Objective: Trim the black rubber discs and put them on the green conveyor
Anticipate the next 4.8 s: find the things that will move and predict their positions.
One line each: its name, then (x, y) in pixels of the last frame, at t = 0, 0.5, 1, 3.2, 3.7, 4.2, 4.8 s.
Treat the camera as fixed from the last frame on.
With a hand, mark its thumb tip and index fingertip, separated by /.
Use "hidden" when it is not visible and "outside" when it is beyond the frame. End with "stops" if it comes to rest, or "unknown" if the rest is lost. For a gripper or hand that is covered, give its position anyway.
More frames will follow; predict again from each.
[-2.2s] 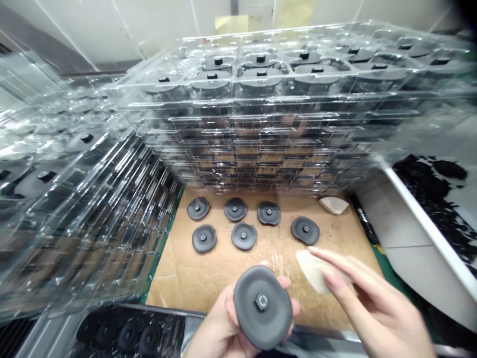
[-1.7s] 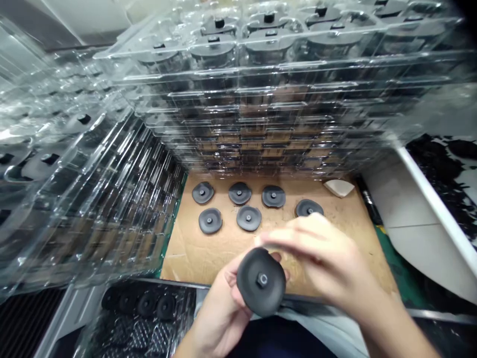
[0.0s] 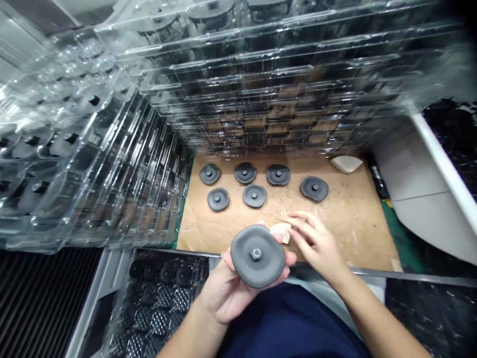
black rubber disc: (257, 256) (274, 260) (290, 261) hidden hidden hidden hidden
black rubber disc: hidden hidden hidden outside (361, 205) (275, 237) (242, 227)
left hand: (236, 252)/(260, 227) (282, 294)/(242, 224) (294, 281)/(276, 229) outside unknown
right hand: (293, 230)/(281, 222) (294, 246)/(280, 239) (315, 272)/(296, 259) unknown

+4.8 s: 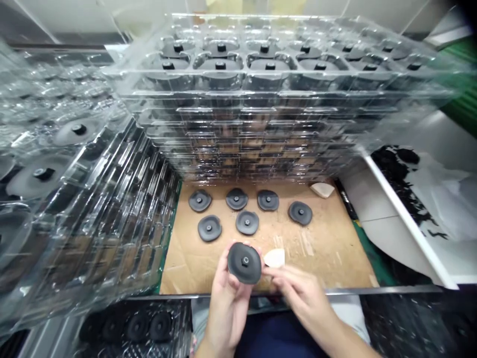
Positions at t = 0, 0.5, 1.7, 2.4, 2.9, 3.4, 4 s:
black rubber disc: (244, 263) (245, 260) (293, 309) (266, 264) (272, 273) (273, 283) (284, 280)
white triangular sponge pad: (274, 259) (276, 264) (277, 267) (287, 251) (286, 301) (273, 246) (309, 287)
left hand: (233, 274)/(235, 244) (237, 270)/(240, 243) (285, 318)/(282, 270) (259, 269)/(260, 248) (286, 277)/(271, 246) (297, 286)/(281, 254) (291, 286)/(269, 243)
right hand: (272, 273)/(261, 278) (273, 267)/(263, 257) (304, 275)/(276, 273) (291, 257)/(282, 247) (285, 279)/(266, 279) (312, 280)/(286, 259) (324, 291)/(304, 289)

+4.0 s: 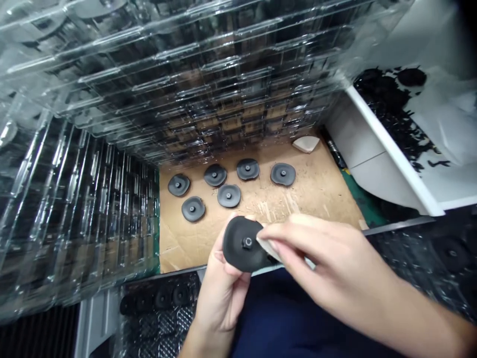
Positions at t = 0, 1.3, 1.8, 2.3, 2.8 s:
black rubber disc: (247, 245) (238, 243) (243, 239) (254, 261) (240, 254)
white triangular sponge pad: (270, 247) (265, 267) (232, 245) (281, 275) (225, 303)
left hand: (249, 249)/(236, 213) (239, 249)/(236, 221) (248, 254)/(241, 223) (259, 267)/(255, 227) (248, 243)/(250, 256)
right hand: (277, 249)/(259, 251) (263, 258)/(251, 267) (260, 250)/(238, 242) (278, 272)/(260, 279) (238, 288)/(221, 295)

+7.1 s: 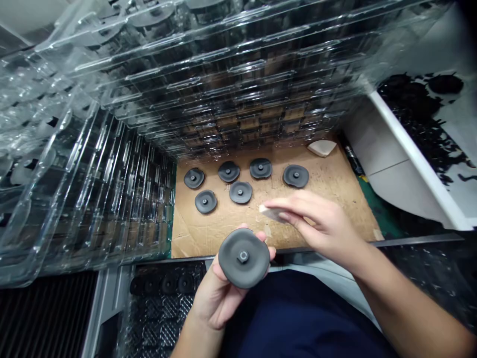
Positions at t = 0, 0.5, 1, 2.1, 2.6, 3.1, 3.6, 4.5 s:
black rubber disc: (244, 258) (247, 262) (250, 265) hidden (237, 256) (249, 255) (242, 248) (269, 273)
white triangular sponge pad: (273, 212) (235, 265) (243, 234) (225, 236) (256, 246) (228, 282) (271, 216) (271, 212)
right hand: (283, 214)/(263, 210) (273, 267)/(239, 261) (266, 237)/(236, 243) (253, 257)/(229, 241) (281, 249)/(252, 258) (243, 269)/(229, 279) (280, 215)/(266, 211) (285, 289)/(274, 276)

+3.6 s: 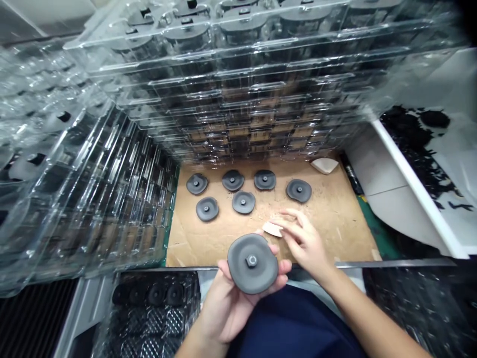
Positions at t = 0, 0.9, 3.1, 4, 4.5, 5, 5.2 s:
black rubber disc: (253, 264) (281, 293) hidden hidden hidden hidden hidden
black rubber disc: hidden hidden (416, 129) (445, 153) (254, 252) (214, 235) (225, 230)
white triangular sponge pad: (273, 229) (274, 224) (274, 224) (274, 224) (274, 224) (270, 231) (251, 224)
left hand: (225, 257)/(259, 240) (300, 337)/(249, 225) unknown
right hand: (284, 228)/(270, 223) (297, 311)/(286, 296) (416, 130)/(426, 119) (474, 140)/(461, 146) (281, 247)/(267, 260) (270, 236)/(266, 226) (251, 241)/(243, 228)

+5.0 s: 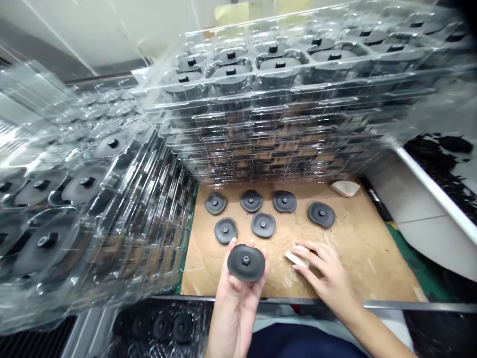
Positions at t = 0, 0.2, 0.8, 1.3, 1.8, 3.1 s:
black rubber disc: (246, 263) (257, 257) (267, 261) (271, 259) (280, 271) (313, 273)
white triangular sponge pad: (297, 258) (285, 252) (288, 284) (319, 274) (297, 288) (316, 288)
left hand: (231, 276)/(233, 243) (246, 267)/(241, 242) (264, 274)/(252, 242) (266, 271)/(266, 241) (287, 280)/(276, 242) (326, 298)/(313, 263)
right hand: (297, 263)/(292, 251) (286, 272)/(276, 255) (290, 279)/(277, 264) (308, 260)/(300, 260) (306, 278)/(285, 275) (338, 307)/(320, 303)

